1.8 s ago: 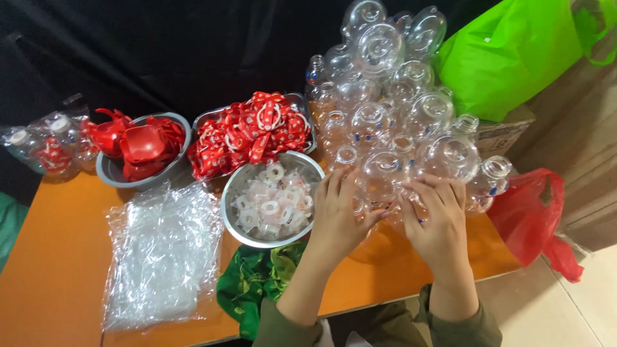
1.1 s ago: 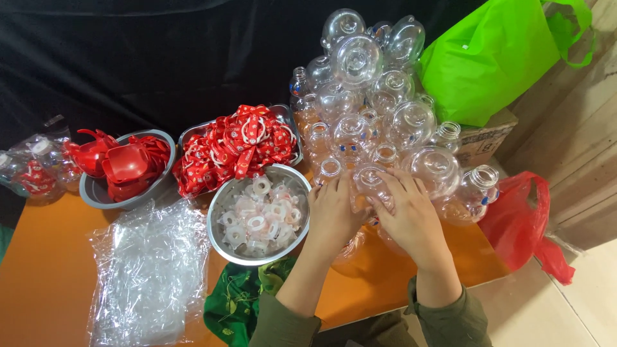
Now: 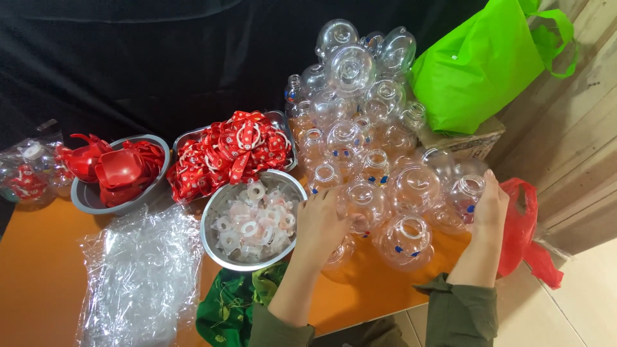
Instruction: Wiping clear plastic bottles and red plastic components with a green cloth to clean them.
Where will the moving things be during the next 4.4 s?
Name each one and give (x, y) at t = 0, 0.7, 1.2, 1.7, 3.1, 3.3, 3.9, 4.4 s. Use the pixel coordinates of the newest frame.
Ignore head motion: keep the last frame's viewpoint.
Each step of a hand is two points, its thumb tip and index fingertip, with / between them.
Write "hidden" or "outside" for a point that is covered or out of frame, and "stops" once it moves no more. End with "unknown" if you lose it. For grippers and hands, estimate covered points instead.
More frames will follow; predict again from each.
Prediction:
clear plastic bottle with painted face: (338, 250) (338, 250) (338, 250) (331, 240) (266, 276) (248, 288) (218, 293) (230, 309)
green patterned cloth: (236, 303) (236, 303) (236, 303) (236, 303) (236, 303) (236, 303) (273, 303) (293, 285)
left hand: (358, 212)/(341, 186) (346, 200)/(338, 191) (342, 209)/(333, 198) (339, 241)/(326, 209) (277, 302)/(253, 236) (257, 304)/(245, 258) (204, 301)/(226, 273) (207, 324)/(234, 276)
right hand: (490, 172)/(489, 176) (513, 178)/(488, 182) (523, 197)/(512, 194) (341, 242)/(337, 223) (279, 295)/(285, 241) (258, 310)/(257, 249) (269, 288)/(292, 263) (304, 274)/(289, 254)

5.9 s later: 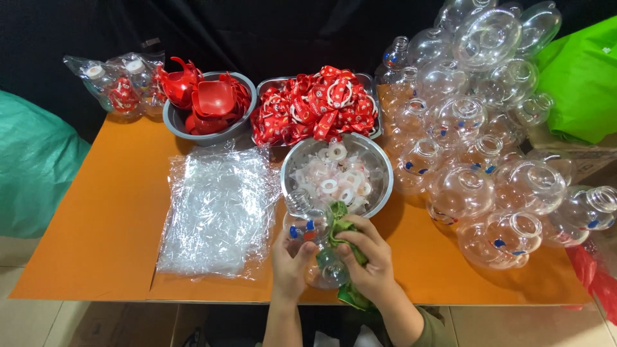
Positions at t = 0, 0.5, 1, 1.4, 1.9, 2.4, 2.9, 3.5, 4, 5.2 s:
clear plastic bottle with painted face: (314, 246) (320, 251) (313, 240) (318, 249) (313, 244) (318, 242) (293, 219) (296, 218) (308, 234) (316, 254)
green patterned cloth: (349, 255) (356, 255) (343, 248) (353, 251) (348, 251) (353, 267) (331, 265) (337, 256) (349, 228) (354, 263)
left hand: (314, 245)/(317, 225) (316, 255)/(318, 225) (318, 250)/(312, 220) (305, 255)/(315, 224) (306, 257)/(315, 223) (291, 257)/(305, 207) (276, 243)/(293, 205) (283, 239)/(297, 255) (313, 252)/(312, 213) (290, 260)/(311, 226)
right hand: (342, 247)/(337, 239) (348, 230)/(339, 234) (333, 253)/(331, 254) (341, 225)/(334, 226) (342, 240)/(332, 244) (360, 223)/(347, 215) (341, 246)/(343, 224) (336, 264)/(347, 241) (349, 235)/(335, 223) (351, 233)/(337, 238)

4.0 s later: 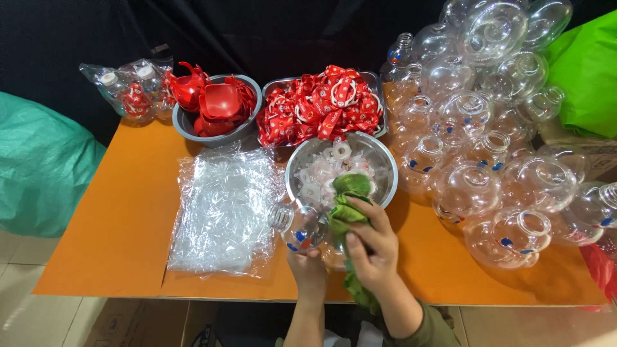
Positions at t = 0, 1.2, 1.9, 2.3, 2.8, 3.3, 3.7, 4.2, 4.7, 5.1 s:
clear plastic bottle with painted face: (310, 232) (318, 252) (320, 251) (335, 237) (321, 237) (324, 239) (326, 247) (312, 228) (306, 233) (327, 243)
green patterned cloth: (350, 227) (356, 262) (352, 257) (364, 267) (352, 246) (355, 254) (360, 264) (357, 239) (357, 248) (359, 249)
left hand: (314, 250)/(316, 212) (292, 258)/(314, 224) (289, 216)/(310, 195) (305, 226)/(309, 213) (323, 246)/(305, 206) (320, 255)/(299, 210) (301, 256)/(304, 210) (303, 247)/(284, 211) (287, 250)/(283, 218) (296, 252)/(312, 221)
right hand: (350, 233)/(336, 221) (352, 232)/(339, 237) (354, 233)/(335, 231) (373, 214)/(361, 204) (348, 237)/(337, 228) (358, 233)/(345, 233) (363, 225)/(343, 221) (342, 273)/(335, 264) (343, 275)/(336, 264) (381, 248)/(380, 220)

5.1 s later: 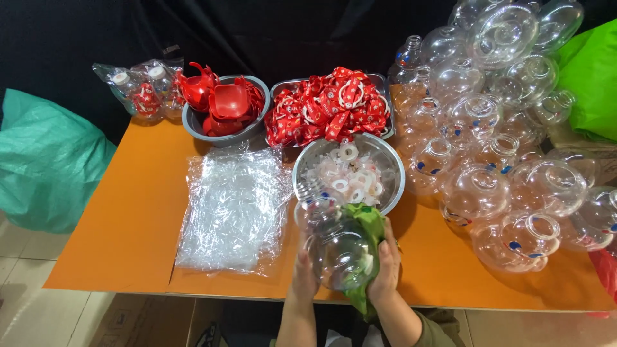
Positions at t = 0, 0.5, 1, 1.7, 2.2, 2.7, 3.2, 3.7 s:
clear plastic bottle with painted face: (333, 241) (329, 236) (316, 225) (314, 230) (316, 244) (313, 230) (318, 244) (294, 226)
green patterned cloth: (364, 249) (360, 236) (359, 244) (364, 253) (362, 259) (367, 259) (365, 259) (360, 249)
left hand: (302, 249)/(318, 219) (310, 239)/(325, 223) (307, 239)/(305, 216) (305, 237)/(300, 222) (286, 255)/(294, 215) (292, 229)/(309, 212) (286, 241)/(311, 226) (272, 238)/(293, 209)
right hand: (387, 247)/(386, 220) (362, 249)/(357, 246) (344, 264)/(337, 258) (343, 248)/(338, 244) (355, 238)/(342, 237) (338, 240)/(329, 232) (353, 230)/(336, 221) (325, 247)/(317, 239)

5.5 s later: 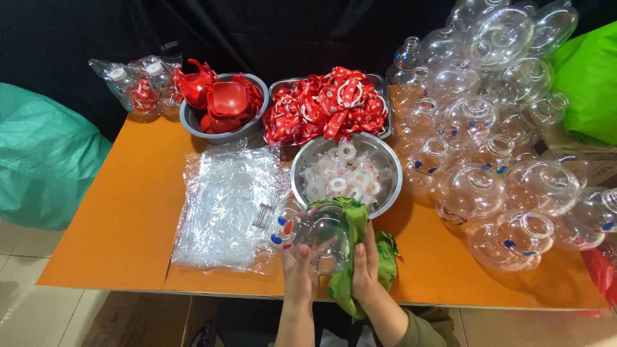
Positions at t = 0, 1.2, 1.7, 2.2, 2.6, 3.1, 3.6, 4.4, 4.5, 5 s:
clear plastic bottle with painted face: (308, 234) (310, 242) (303, 237) (309, 252) (308, 252) (311, 254) (305, 243) (301, 220) (295, 220) (295, 220)
green patterned cloth: (359, 253) (368, 266) (369, 262) (365, 265) (365, 264) (366, 268) (361, 260) (345, 266) (343, 266) (345, 261)
left hand: (306, 247)/(301, 212) (318, 245)/(308, 217) (310, 247)/(302, 216) (298, 264)/(305, 220) (299, 268)/(304, 223) (304, 271)/(317, 225) (301, 261)/(310, 208) (281, 241)/(295, 196) (275, 238)/(288, 196) (276, 235)/(296, 206)
right hand: (359, 246)/(362, 215) (335, 228)/(329, 222) (330, 235)/(327, 234) (334, 238)/(331, 237) (334, 238)/(331, 236) (335, 233)/(326, 228) (334, 235)/(327, 233) (344, 234)/(347, 213) (340, 232)/(336, 212) (332, 248)/(330, 227)

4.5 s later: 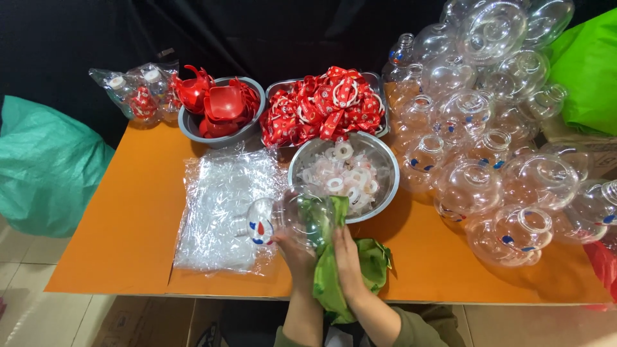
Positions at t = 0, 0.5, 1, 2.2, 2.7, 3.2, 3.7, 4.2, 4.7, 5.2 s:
clear plastic bottle with painted face: (292, 221) (293, 220) (309, 241) (333, 278) (342, 240) (310, 231) (323, 271) (301, 241) (284, 236) (323, 292)
green patterned cloth: (342, 265) (343, 260) (381, 245) (372, 243) (378, 234) (370, 252) (371, 254) (375, 253) (366, 256) (364, 260)
left hand: (272, 239)/(285, 196) (274, 236)/(294, 206) (313, 252)/(314, 218) (311, 269)/(343, 235) (342, 255)/(320, 221) (321, 251)/(293, 209) (312, 267)/(333, 240) (290, 244)/(297, 221) (270, 246)/(275, 222) (301, 276)/(332, 262)
right hand: (338, 231)/(335, 211) (330, 247)/(328, 226) (325, 235)/(317, 225) (340, 290)/(308, 247) (343, 243)/(353, 205) (327, 251)/(333, 205) (339, 242)/(308, 239) (322, 242)/(315, 225) (310, 264)/(297, 242) (331, 305)/(303, 253)

